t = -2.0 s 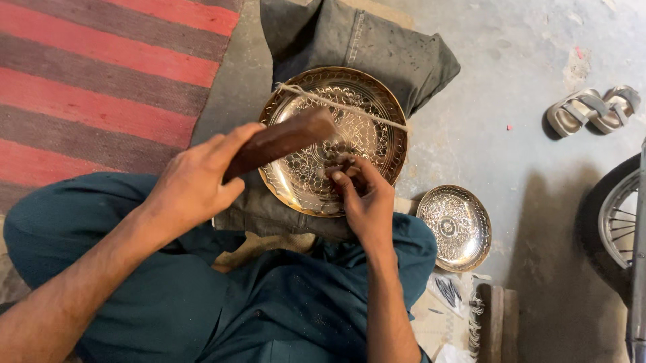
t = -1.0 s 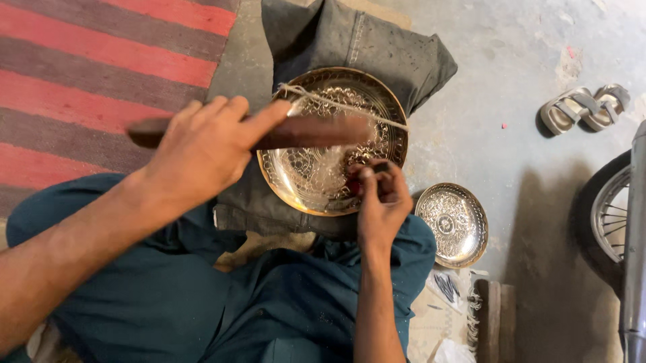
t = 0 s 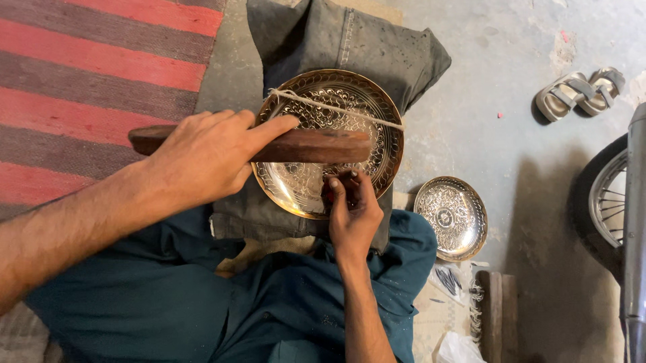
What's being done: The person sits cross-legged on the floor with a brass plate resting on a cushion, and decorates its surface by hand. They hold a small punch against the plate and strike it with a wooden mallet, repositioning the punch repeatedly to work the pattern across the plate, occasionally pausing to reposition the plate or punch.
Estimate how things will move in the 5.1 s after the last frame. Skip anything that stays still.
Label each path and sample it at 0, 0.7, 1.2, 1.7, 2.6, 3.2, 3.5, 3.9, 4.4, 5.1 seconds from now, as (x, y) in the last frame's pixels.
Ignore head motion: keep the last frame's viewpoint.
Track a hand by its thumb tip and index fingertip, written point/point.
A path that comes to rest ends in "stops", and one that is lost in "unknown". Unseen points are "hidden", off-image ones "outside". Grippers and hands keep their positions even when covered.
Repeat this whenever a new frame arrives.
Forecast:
dark wooden mallet stick: (250, 143) (253, 120) (259, 151) (245, 143) (268, 137) (247, 138) (242, 143) (235, 149) (235, 290) (236, 304)
small metal punch: (349, 182) (352, 182) (340, 175) (342, 178) (339, 173) (339, 173) (339, 176) (350, 175) (411, 206) (377, 200)
left hand: (244, 157)/(290, 113) (264, 130)/(307, 105) (242, 175)/(276, 122) (248, 144)/(288, 113) (252, 153)/(275, 111) (247, 150)/(274, 107) (242, 147)/(277, 112) (223, 173)/(247, 122) (243, 311)/(222, 261) (331, 234)/(331, 205)
right hand: (336, 179)/(345, 167) (338, 179)/(346, 170) (329, 182)/(338, 163) (331, 179)/(339, 166) (331, 179)/(338, 162) (329, 178)/(337, 160) (329, 179)/(337, 159) (349, 179)/(354, 168) (410, 203)/(411, 199) (378, 205)/(376, 196)

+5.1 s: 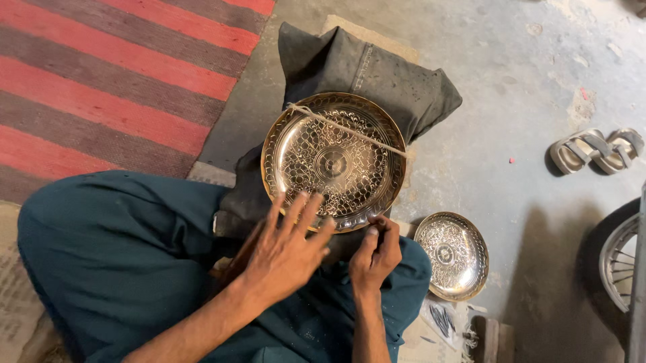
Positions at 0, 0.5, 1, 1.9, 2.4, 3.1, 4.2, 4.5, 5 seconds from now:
dark wooden mallet stick: (228, 276) (228, 276) (228, 276) (228, 276) (228, 276) (228, 276) (240, 290) (236, 278) (242, 243)
small metal punch: (376, 223) (411, 174) hidden hidden hidden hidden (391, 179) (352, 161) (326, 160)
large engraved brass plate: (333, 162) (334, 165) (341, 167) (351, 166) (353, 168) (352, 168) (346, 165) stops
left hand: (327, 248)/(330, 220) (275, 216)/(263, 198) (277, 140)/(281, 127) (288, 170)/(283, 148) (289, 172)/(283, 149) (288, 173)/(282, 148) (263, 301)/(243, 263) (257, 289)/(241, 248) (257, 265)/(239, 230)
right hand: (377, 228)/(377, 218) (403, 169)/(405, 160) (387, 181)/(399, 167) (352, 186)/(356, 175) (346, 179)/(349, 170) (397, 190)/(397, 188) (396, 184)/(390, 173) (349, 165)/(345, 148) (325, 170)/(320, 154)

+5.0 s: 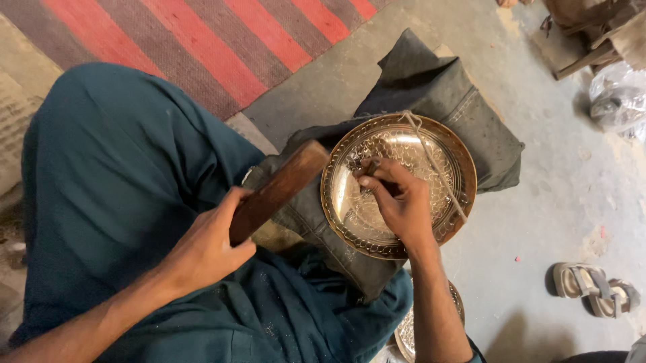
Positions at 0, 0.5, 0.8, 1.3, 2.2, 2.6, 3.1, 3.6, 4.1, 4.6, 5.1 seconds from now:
dark wooden mallet stick: (257, 210) (279, 174) (282, 160) (279, 157) (286, 150) (288, 150) (282, 159) (288, 150) (283, 148) (312, 134) (322, 128)
left hand: (254, 239)/(254, 197) (270, 196)/(278, 151) (271, 180)/(297, 130) (272, 157)/(307, 127) (278, 169)/(299, 116) (279, 172)/(300, 117) (270, 163)/(305, 128) (278, 172)/(296, 115) (266, 175)/(286, 114) (282, 161)/(319, 98) (297, 136)/(344, 105)
right hand: (363, 180)/(366, 164) (363, 179)/(366, 167) (362, 179)/(365, 168) (363, 178)/(365, 162) (362, 177)/(364, 166) (361, 178)/(363, 171) (360, 178)/(361, 172) (360, 178)/(363, 171) (367, 178)/(369, 165) (366, 182)/(370, 172) (367, 183)/(372, 180)

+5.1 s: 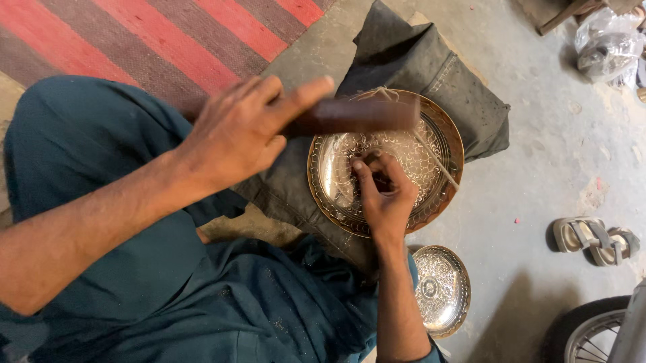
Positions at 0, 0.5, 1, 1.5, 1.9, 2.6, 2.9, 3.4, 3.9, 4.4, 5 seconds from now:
dark wooden mallet stick: (298, 116) (274, 158) (277, 138) (298, 114) (290, 120) (275, 119) (301, 117) (274, 117) (295, 115) (277, 111) (318, 110)
small metal punch: (367, 160) (375, 165) (363, 164) (361, 165) (359, 165) (358, 167) (359, 164) (359, 166) (359, 163) (361, 168) (367, 176)
left hand: (280, 127)/(323, 90) (255, 186)/(288, 127) (255, 165)/(286, 113) (272, 145)/(310, 85) (269, 128)/(321, 95) (263, 117)/(313, 100) (274, 138)/(315, 89) (262, 117)/(313, 100) (274, 136)/(316, 87) (262, 140)/(295, 91) (283, 128)/(342, 84)

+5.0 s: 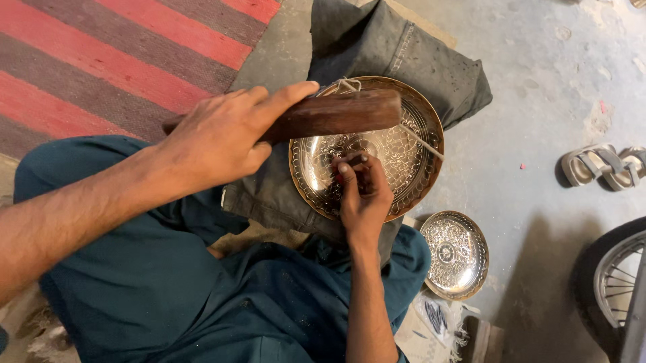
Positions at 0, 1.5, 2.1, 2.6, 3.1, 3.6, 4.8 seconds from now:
dark wooden mallet stick: (285, 119) (229, 257) (229, 257) (226, 260) (255, 172) (280, 138) (262, 140)
small metal punch: (355, 163) (427, 191) (423, 158) (350, 171) stops
left hand: (261, 138)/(306, 83) (300, 133)/(293, 119) (289, 154)/(280, 152) (237, 279)/(235, 238) (240, 200)/(251, 148) (253, 170)/(279, 110) (247, 147)/(284, 114)
right hand: (345, 165)/(347, 156) (419, 181)/(428, 180) (418, 152)/(426, 143) (342, 179)/(345, 162) stops

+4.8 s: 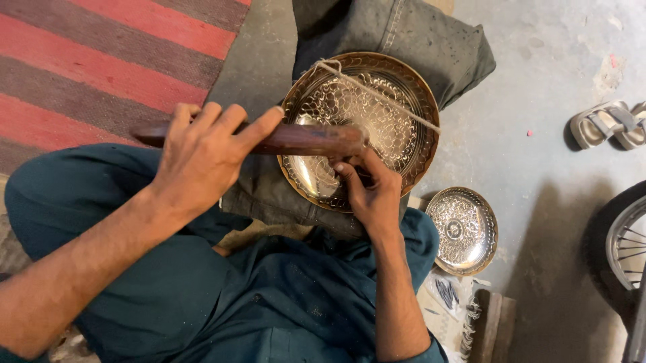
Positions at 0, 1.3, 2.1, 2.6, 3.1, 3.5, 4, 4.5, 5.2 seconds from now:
dark wooden mallet stick: (252, 137) (250, 135) (268, 117) (329, 97) (236, 217) (231, 259) (245, 267) stops
small metal punch: (348, 159) (349, 155) (355, 165) (354, 164) (420, 203) (414, 206) (410, 204) (434, 209) hidden
left hand: (240, 143)/(274, 105) (238, 152)/(265, 104) (258, 127)/(308, 87) (294, 116)/(334, 74) (234, 250)/(230, 197) (269, 249)/(259, 204) (349, 232)/(350, 186) (369, 247)/(385, 209) (152, 152)/(143, 135)
right hand: (339, 165)/(342, 151) (341, 164)/(344, 157) (344, 167)/(349, 157) (343, 166)/(352, 156) (417, 200)/(424, 197) (410, 200)/(417, 198) (405, 200)/(415, 196) (430, 202)/(433, 199) (408, 163)/(418, 153)

